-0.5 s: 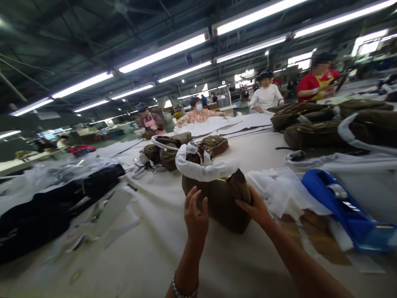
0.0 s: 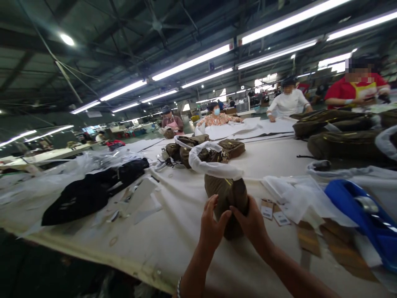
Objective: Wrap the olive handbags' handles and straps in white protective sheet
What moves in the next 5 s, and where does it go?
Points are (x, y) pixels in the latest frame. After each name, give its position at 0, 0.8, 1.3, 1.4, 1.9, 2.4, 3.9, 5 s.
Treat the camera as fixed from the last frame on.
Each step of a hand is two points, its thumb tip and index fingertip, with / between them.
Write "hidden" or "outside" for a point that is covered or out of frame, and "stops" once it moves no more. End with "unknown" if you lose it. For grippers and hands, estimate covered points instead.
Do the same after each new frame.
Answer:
olive handbag with white-wrapped handle: (227, 197) (215, 205) (220, 205) (222, 205) (221, 207) (221, 205) (188, 197) (200, 201)
left hand: (225, 211)/(218, 196) (189, 214)/(187, 209) (201, 200)/(194, 191) (199, 196)/(195, 191) (189, 205)/(187, 202) (198, 205)/(196, 203) (232, 167)/(233, 165) (210, 251)/(210, 245)
right hand: (235, 208)/(242, 196) (221, 239)/(215, 230) (228, 234)/(223, 222) (229, 236)/(225, 223) (236, 231)/(234, 222) (227, 231)/(226, 213) (230, 259)/(223, 242) (230, 240)/(228, 244)

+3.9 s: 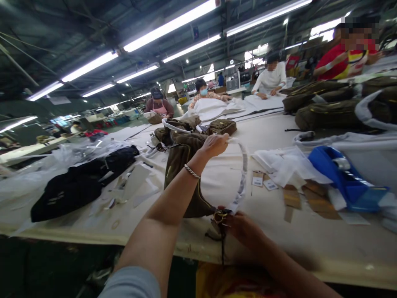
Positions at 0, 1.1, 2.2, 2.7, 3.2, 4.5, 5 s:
olive handbag with white-wrapped handle: (185, 175) (197, 178) (193, 183) (191, 181) (192, 180) hidden hidden
left hand: (226, 143)/(227, 141) (210, 218)/(209, 214) (216, 221)/(217, 221) (228, 215)/(232, 217) (225, 212)/(227, 217) unknown
right hand: (228, 221)/(221, 209) (227, 207)/(226, 211) (225, 223)/(224, 223) (230, 230)/(223, 222) (232, 217)/(226, 203) outside outside

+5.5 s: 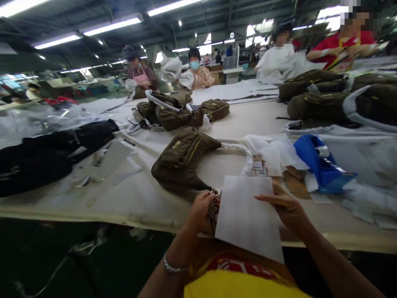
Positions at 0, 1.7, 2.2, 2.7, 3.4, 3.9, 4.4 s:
white protective sheet: (248, 215) hidden hidden hidden (220, 231) (222, 228) (221, 226)
left hand: (218, 193)/(218, 197) (214, 202)/(216, 201) unknown

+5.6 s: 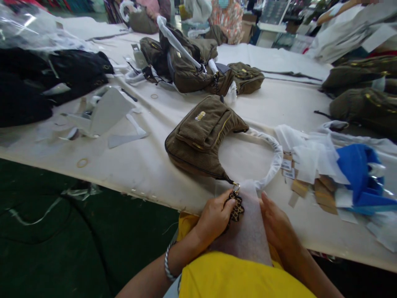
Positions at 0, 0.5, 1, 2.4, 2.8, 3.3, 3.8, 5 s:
olive handbag with white-wrapped handle: (200, 137) (199, 137) (199, 138) (205, 137) (206, 138) (205, 137) (206, 136) (208, 138)
white protective sheet: (246, 223) (245, 226) (242, 223) (234, 223) (237, 227) (241, 230) (241, 231) (236, 223)
left hand: (234, 200)/(240, 190) (237, 203)/(241, 194) (240, 204)/(237, 194) (225, 198)/(226, 205) (233, 197)/(233, 200) (233, 198)/(233, 197) (235, 202)/(237, 196) (244, 196)/(238, 193)
right hand: (260, 194)/(244, 200) (239, 197)/(236, 204) (238, 190)/(237, 200) (231, 189)/(231, 199) (234, 192)/(230, 199) (236, 190)/(236, 204) (234, 190)/(232, 202) (241, 187)/(234, 196)

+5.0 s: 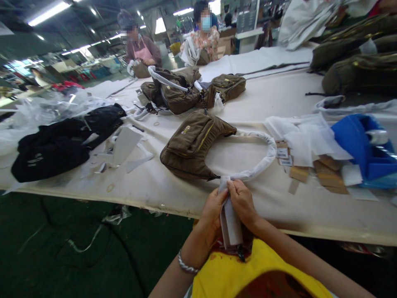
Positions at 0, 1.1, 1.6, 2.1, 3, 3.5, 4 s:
right hand: (230, 182)/(228, 192) outside outside (357, 192)/(351, 198) (232, 185)/(240, 191) (231, 186)/(233, 186) (229, 180)/(234, 184)

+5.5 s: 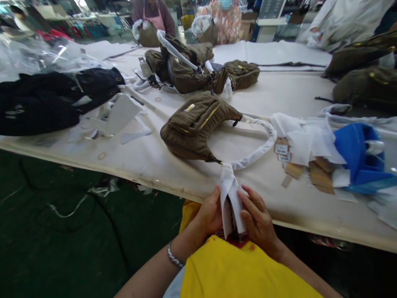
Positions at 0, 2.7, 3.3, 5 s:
white protective sheet: (231, 201) (226, 193) (232, 204) hidden
left hand: (222, 186)/(236, 189) (236, 198)/(233, 198) (236, 198)/(236, 197) unknown
right hand: (244, 214)/(240, 195) (395, 205)/(383, 209) (233, 190)/(235, 197) (242, 173)/(238, 176)

